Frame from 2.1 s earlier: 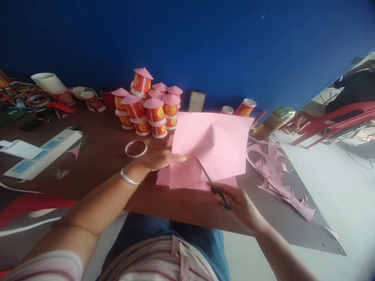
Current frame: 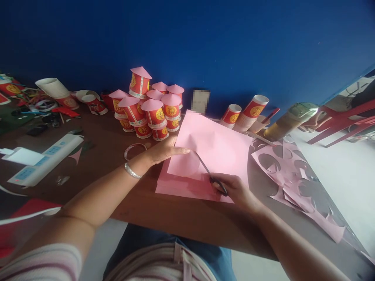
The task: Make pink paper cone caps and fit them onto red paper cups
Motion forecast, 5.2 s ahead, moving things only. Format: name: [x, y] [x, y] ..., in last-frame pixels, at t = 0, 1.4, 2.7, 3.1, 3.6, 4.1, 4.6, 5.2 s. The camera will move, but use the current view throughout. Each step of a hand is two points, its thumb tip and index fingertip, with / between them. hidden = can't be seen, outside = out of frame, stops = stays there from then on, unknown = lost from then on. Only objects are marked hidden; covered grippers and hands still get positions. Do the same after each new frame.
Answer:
black-handled scissors: [211, 176] [210, 179] [209, 181] [209, 182] [215, 173] [217, 168] stops
large pink paper sheet: [211, 152] [211, 159] [211, 165] [213, 168] [226, 158] [229, 163] [228, 169] [227, 173]
left hand: [192, 151]/[197, 140] [195, 157]/[195, 153] [191, 161]/[198, 154] [192, 165]/[196, 159] [193, 159]/[197, 150] [193, 146]/[188, 148] [195, 148]/[191, 151] [195, 149]/[191, 153]
right hand: [211, 180]/[205, 183] [211, 183]/[206, 188] [210, 187]/[203, 185] [210, 188]/[201, 184] [216, 178]/[207, 172] [217, 176]/[210, 168] stops

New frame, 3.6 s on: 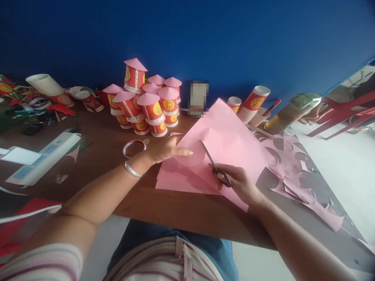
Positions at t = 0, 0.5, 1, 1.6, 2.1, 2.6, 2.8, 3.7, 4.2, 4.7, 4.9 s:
large pink paper sheet: [226, 152] [228, 157] [227, 163] [227, 167] [226, 166] [226, 169] [225, 171] [219, 176] [218, 176] [219, 182] [218, 182]
left hand: [192, 154]/[196, 145] [192, 140]/[187, 143] [194, 143]/[190, 146] [194, 143]/[190, 148] [194, 143]/[190, 148] [193, 143]/[188, 147] [192, 143]/[188, 147] [192, 142]/[183, 144] [191, 142]/[186, 144] [192, 145]/[187, 145] [192, 145]/[186, 146]

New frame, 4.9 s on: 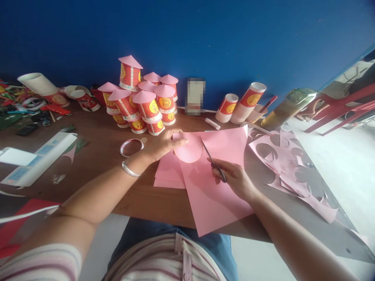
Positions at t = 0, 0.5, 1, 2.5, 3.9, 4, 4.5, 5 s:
large pink paper sheet: [216, 178] [215, 178] [214, 179] [212, 185] [212, 186] [212, 186] [213, 189] [213, 189]

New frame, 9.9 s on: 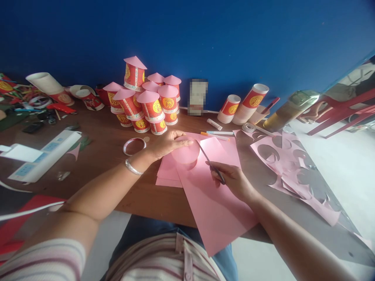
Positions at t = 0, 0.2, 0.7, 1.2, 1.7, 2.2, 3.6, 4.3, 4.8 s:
left hand: [194, 143]/[190, 145] [193, 142]/[187, 145] [195, 145]/[183, 149] [194, 143]/[191, 144] [195, 143]/[191, 147] [194, 144]/[190, 147] [195, 144]/[194, 145] unknown

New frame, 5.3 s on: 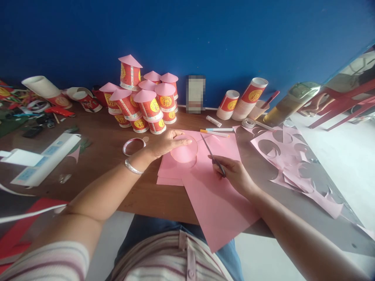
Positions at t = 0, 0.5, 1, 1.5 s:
black-handled scissors: [213, 157] [215, 154] [211, 153] [224, 143]
pink paper circle: [183, 148] [182, 136] [183, 133] [184, 137]
left hand: [193, 142]/[184, 145] [183, 129]/[181, 129] [181, 126]/[175, 134] [184, 130]/[172, 138]
right hand: [213, 163]/[207, 157] [217, 163]/[211, 155] [217, 163]/[209, 155] [225, 151]/[226, 143]

